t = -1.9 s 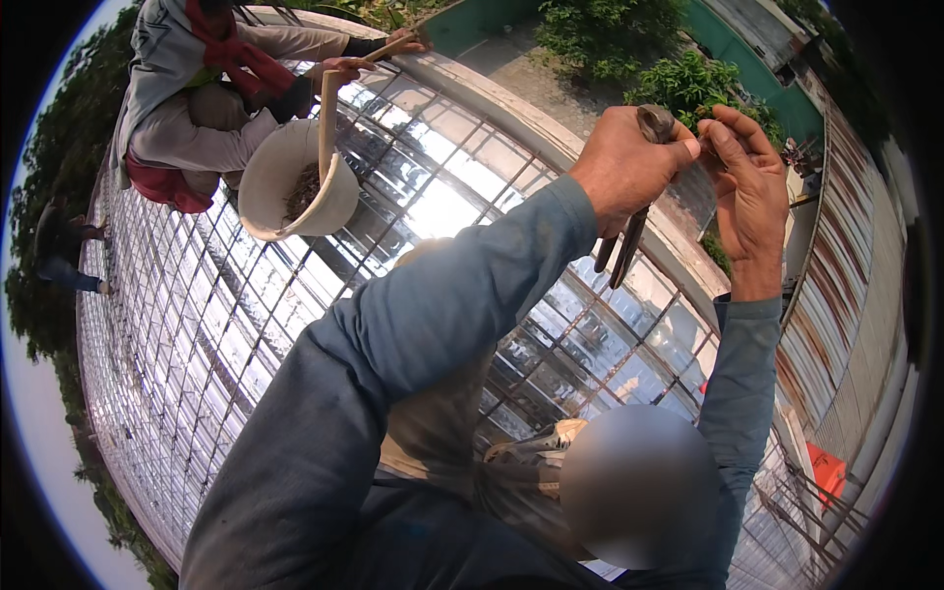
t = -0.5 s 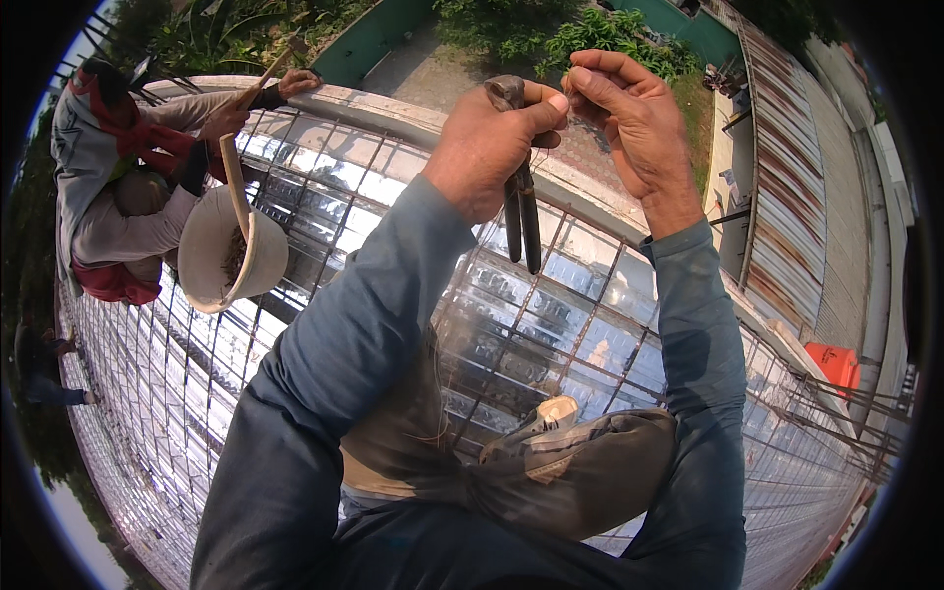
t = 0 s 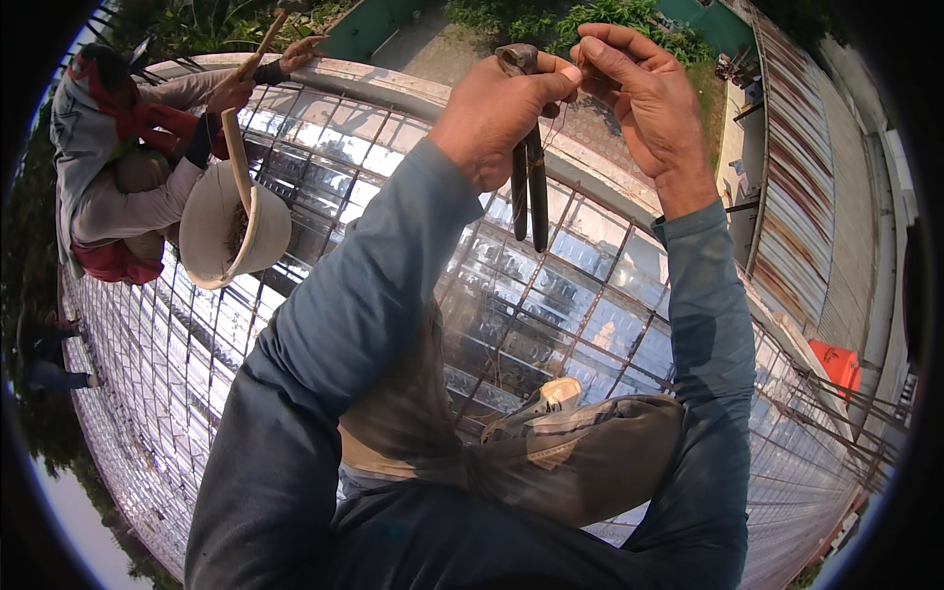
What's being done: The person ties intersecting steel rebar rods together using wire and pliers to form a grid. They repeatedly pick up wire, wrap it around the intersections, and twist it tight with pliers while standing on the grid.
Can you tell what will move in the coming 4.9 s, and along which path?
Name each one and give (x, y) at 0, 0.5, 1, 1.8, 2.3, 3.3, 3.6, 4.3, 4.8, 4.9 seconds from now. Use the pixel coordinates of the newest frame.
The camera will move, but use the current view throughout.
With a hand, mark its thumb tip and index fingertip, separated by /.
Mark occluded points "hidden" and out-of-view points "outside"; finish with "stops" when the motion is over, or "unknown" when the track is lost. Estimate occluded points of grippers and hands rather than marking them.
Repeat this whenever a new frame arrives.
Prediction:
steel tying pliers: (525, 140) (536, 153) (529, 151) (493, 184) (427, 306) hidden hidden outside outside outside
thin tie wire: (575, 77) (586, 74) (584, 78) (527, 111) hidden hidden hidden hidden hidden hidden
left hand: (581, 75)/(576, 81) (590, 84)/(583, 87) (586, 82)/(579, 86) (522, 111)/(523, 125) (442, 228)/(446, 232) unknown
right hand: (595, 46)/(580, 33) (602, 53)/(590, 43) (597, 50)/(585, 39) (542, 84)/(520, 78) (479, 298)/(475, 291) unknown

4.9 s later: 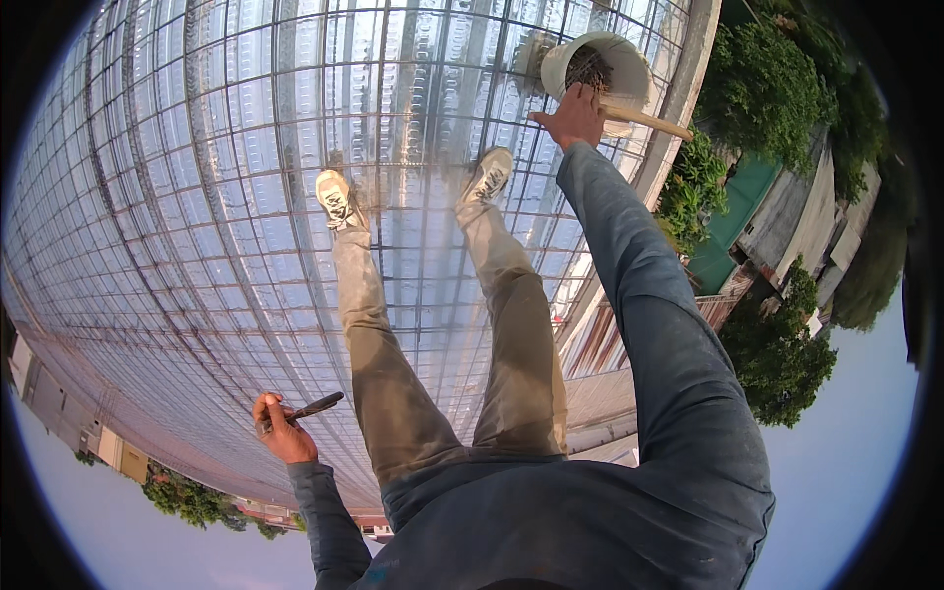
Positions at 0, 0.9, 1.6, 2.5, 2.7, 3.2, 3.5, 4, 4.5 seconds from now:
steel tying pliers: (299, 413) (301, 395) (171, 396) (90, 340) (30, 324) hidden hidden hidden hidden
thin tie wire: hidden (629, 123) (503, 398) hidden hidden hidden hidden hidden hidden
left hand: (269, 400)/(270, 398) (275, 376)/(278, 374) (164, 371)/(168, 360) (71, 295)/(76, 281) unknown
right hand: (534, 114)/(576, 87) (628, 139)/(626, 148) (490, 409)/(499, 406) (133, 418)/(147, 407) unknown

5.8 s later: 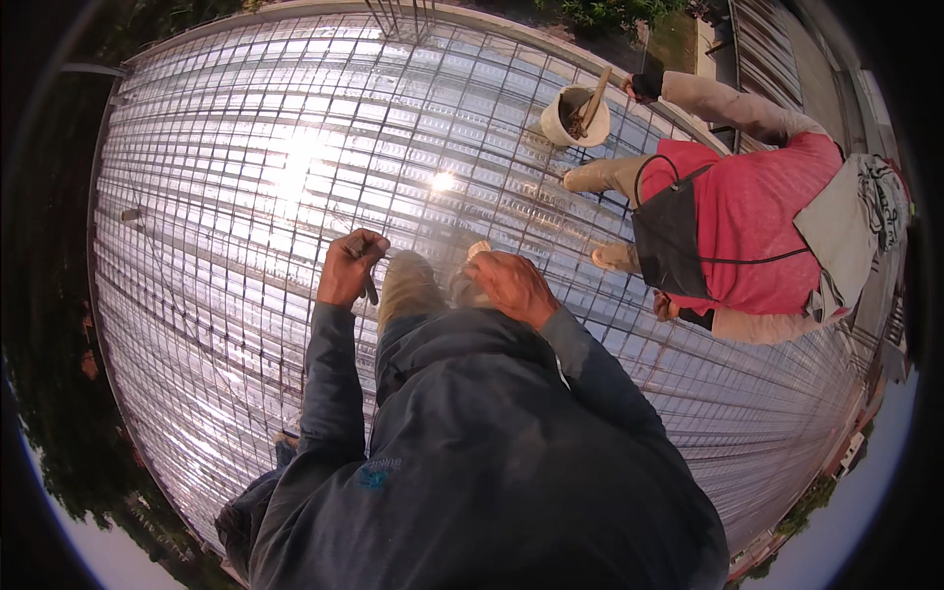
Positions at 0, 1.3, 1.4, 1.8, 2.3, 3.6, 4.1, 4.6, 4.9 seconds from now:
steel tying pliers: (364, 273) (439, 26) (442, 29) (455, 56) (415, 97) (454, 88) (473, 83) stops
thin tie wire: hidden hidden hidden hidden hidden (495, 39) (523, 44) (549, 39) (564, 42)
left hand: (385, 246)/(384, 250) (450, 41)/(446, 44) (450, 41)/(448, 43) (460, 63)/(458, 64) (422, 94)/(420, 95) (470, 87)/(459, 91) (503, 52)/(493, 54) (541, 32)/(542, 38) (531, 74)/(530, 78)
right hand: (472, 273)/(482, 272) (511, 49)/(514, 50) (511, 50)/(514, 52) (510, 78)/(509, 75) (478, 95)/(468, 89) (499, 38)/(497, 41) (526, 43)/(524, 46) (560, 40)/(557, 42) (575, 37)/(572, 38)

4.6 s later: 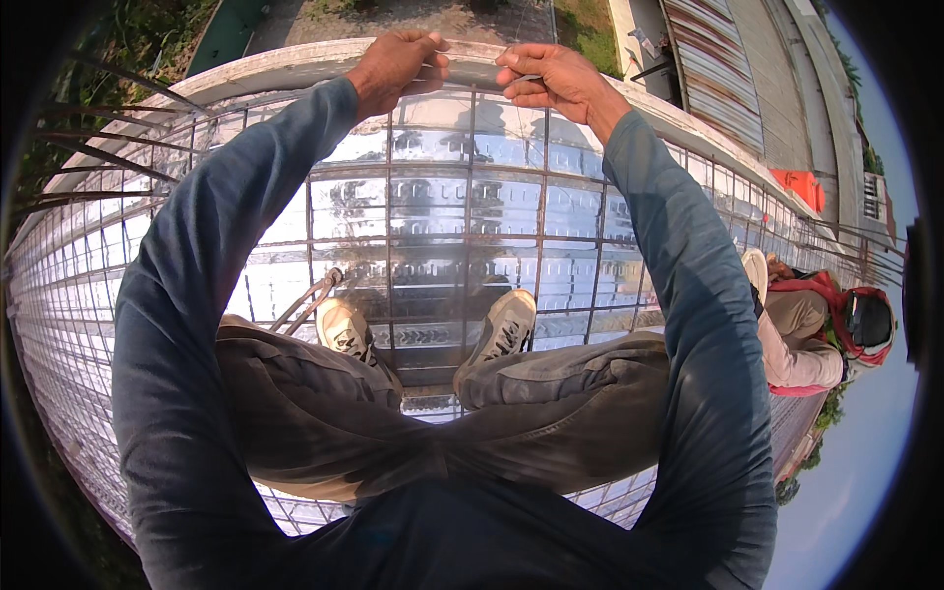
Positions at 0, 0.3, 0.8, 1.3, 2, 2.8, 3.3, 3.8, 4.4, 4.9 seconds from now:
thin tie wire: (472, 56) (513, 51) (642, 35) (600, 42) (535, 59) (546, 62) (495, 46) (507, 53) (502, 58) (491, 59)
left hand: (446, 42)/(450, 58) (450, 172)/(450, 181) (400, 168)/(394, 166) (458, 159)/(454, 156) (514, 64)/(521, 89) (496, 78)/(498, 96) (468, 46)/(465, 55) (479, 49)/(480, 50) (478, 56)/(476, 56) (466, 73)/(468, 67)
right hand: (508, 54)/(497, 59) (540, 32)/(531, 34) (679, 27)/(675, 20) (657, 18)/(650, 11) (570, 18)/(561, 12) (587, 12)/(593, 16) (526, 49)/(529, 53) (531, 46)/(536, 50) (527, 61)/(531, 65) (521, 60)/(523, 63)

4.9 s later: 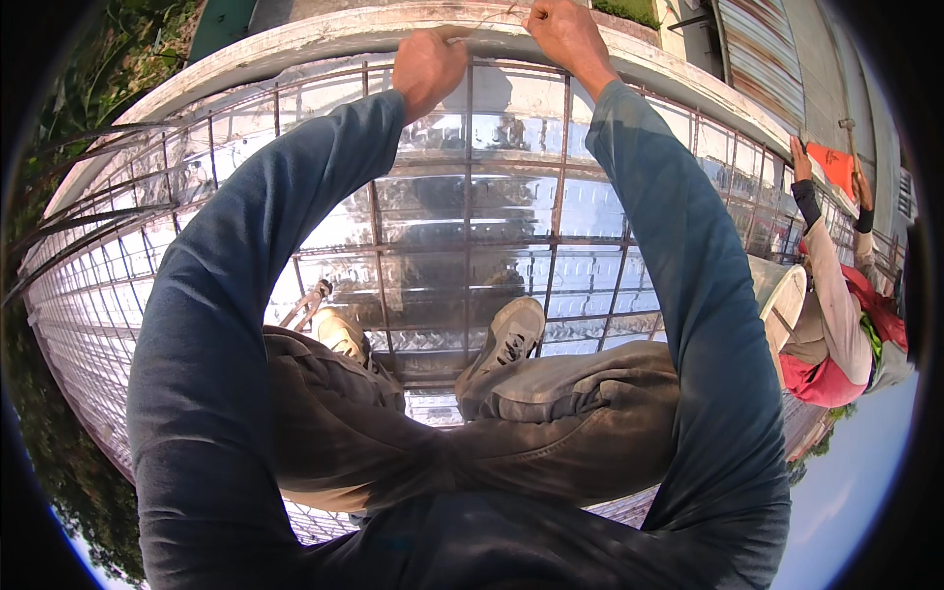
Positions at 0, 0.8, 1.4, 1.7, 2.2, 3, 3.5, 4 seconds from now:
thin tie wire: (494, 21) (510, 26) (505, 50) (509, 52) (518, 50) (500, 25) (496, 60) (509, 64)
left hand: (461, 41)/(465, 32) (484, 64)/(493, 57) (498, 66)/(508, 60) (488, 60)/(500, 59) (516, 50)/(521, 56) (471, 14)/(472, 17) (512, 37)/(494, 45) (517, 52)/(496, 56)
right hand: (534, 20)/(537, 23) outside (504, 39)/(509, 40) (511, 33)/(517, 37) (515, 40)/(505, 40) (528, 41)/(525, 43) (487, 84)/(474, 75) (501, 81)/(480, 75)

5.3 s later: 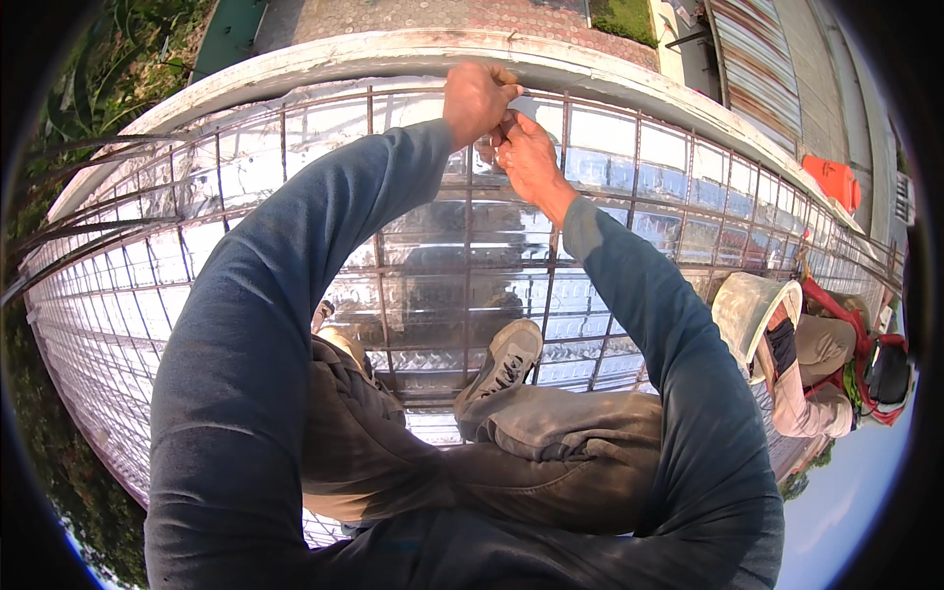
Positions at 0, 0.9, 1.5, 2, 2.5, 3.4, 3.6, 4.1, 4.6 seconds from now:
thin tie wire: (513, 100) (505, 93) (527, 97) (542, 98) (526, 76) (514, 87) (509, 94) (510, 93) (513, 80)
left hand: (519, 89)/(510, 85) (514, 87)/(503, 87) (511, 101)/(499, 93) (522, 91)/(515, 87) (527, 87)/(517, 85) (524, 84)/(518, 94) (517, 84)/(514, 90) (498, 98)/(495, 88) (508, 95)/(493, 104)
right hand: (502, 113)/(491, 122) (502, 120)/(490, 125) (537, 110)/(533, 117) (543, 107)/(545, 102) (530, 86)/(524, 86) (519, 92)/(517, 99) (509, 121)/(507, 121) (521, 115)/(518, 108) (520, 86)/(512, 89)

